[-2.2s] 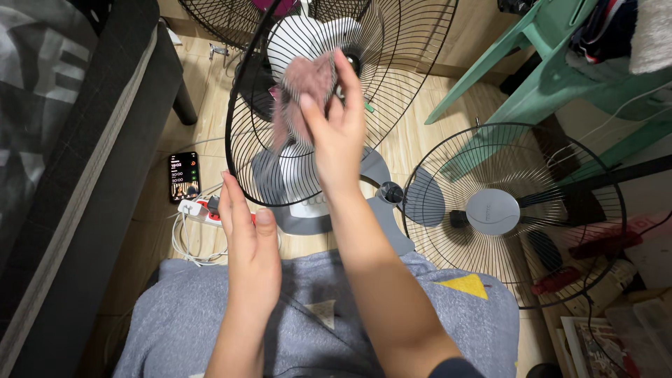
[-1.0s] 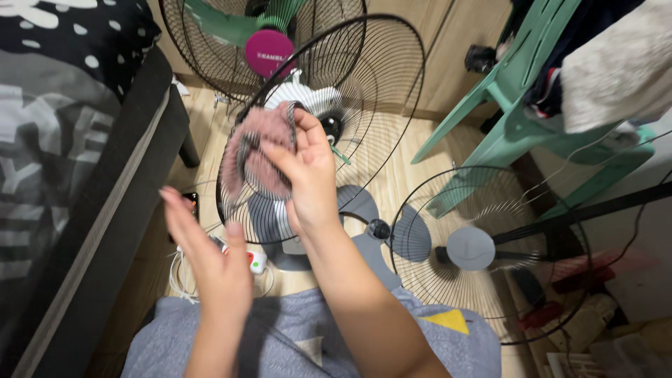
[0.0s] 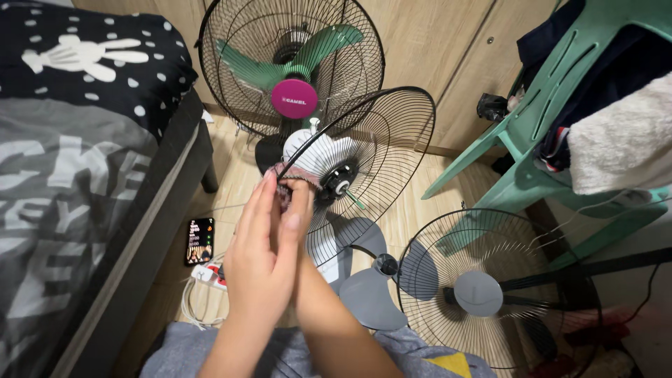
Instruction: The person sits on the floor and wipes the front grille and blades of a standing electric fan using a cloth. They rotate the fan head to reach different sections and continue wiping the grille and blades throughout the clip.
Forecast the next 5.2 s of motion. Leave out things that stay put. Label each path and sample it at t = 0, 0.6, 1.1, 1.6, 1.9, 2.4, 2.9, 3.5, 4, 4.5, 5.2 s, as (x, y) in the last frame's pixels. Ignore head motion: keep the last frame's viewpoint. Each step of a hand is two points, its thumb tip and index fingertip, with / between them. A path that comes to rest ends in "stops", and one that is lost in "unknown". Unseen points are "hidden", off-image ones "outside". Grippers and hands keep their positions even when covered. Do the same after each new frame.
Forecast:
pink cleaning cloth: (292, 181) (291, 180) (323, 187) (312, 119) (321, 164) (352, 74) (447, 173) (373, 103) (356, 129) (410, 163) (343, 110)
left hand: (288, 218)/(269, 178) (276, 192)/(280, 163) (266, 158)/(273, 128) (284, 97)/(295, 94) (304, 102)/(299, 89) (315, 79)/(305, 106) (313, 79)/(319, 93) (328, 88)/(317, 96) (325, 88)/(320, 94) (330, 89)/(320, 99) (326, 84)/(313, 111)
right hand: (267, 186)/(278, 177) (288, 177)/(293, 166) (332, 177)/(338, 160) (294, 145)/(302, 124) (320, 171)/(319, 156) (371, 105)/(360, 72) (454, 172)/(460, 159) (362, 117)/(366, 98) (347, 135)/(356, 128) (439, 153)/(428, 135) (337, 102)/(346, 94)

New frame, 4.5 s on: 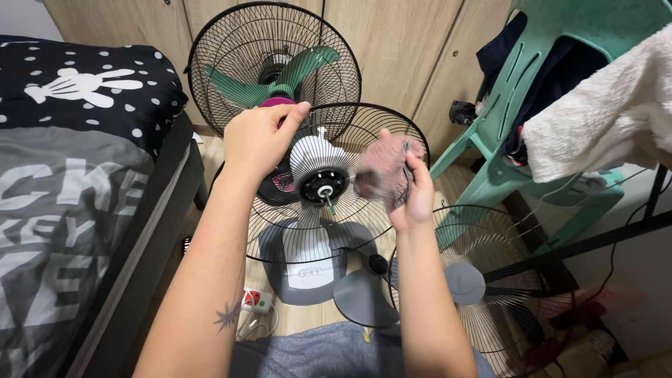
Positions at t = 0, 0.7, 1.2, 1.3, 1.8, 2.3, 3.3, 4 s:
pink cleaning cloth: (384, 168) (320, 124) (350, 138) (364, 155) (327, 115) (317, 146) (364, 119) (372, 159)
left hand: (306, 107)/(299, 115) (303, 102)/(294, 126) (306, 104)/(297, 115) (307, 104)/(298, 114) (307, 105)/(303, 115) (305, 104)/(302, 111) (343, 102)/(339, 80) (357, 98)/(350, 99)
right hand: (409, 158)/(398, 142) (314, 117)/(323, 110) (360, 143)/(366, 128) (389, 151)/(379, 132) (317, 135)/(306, 127) (326, 172)/(312, 159) (363, 158)/(353, 130) (377, 180)/(375, 157)

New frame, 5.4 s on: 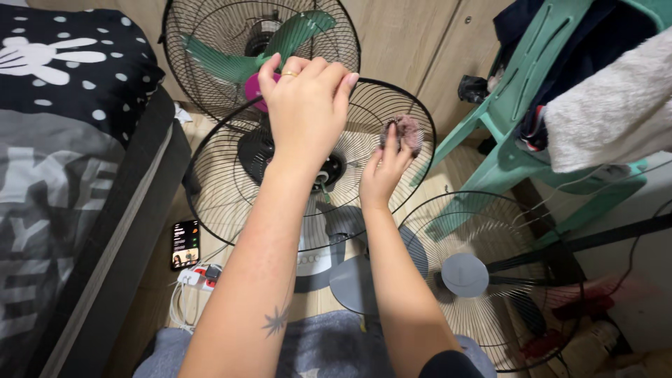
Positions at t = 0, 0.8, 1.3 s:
pink cleaning cloth: (403, 134) (426, 168) (392, 159)
right hand: (377, 151)/(389, 127) (415, 176)/(441, 158) (383, 178)/(395, 152)

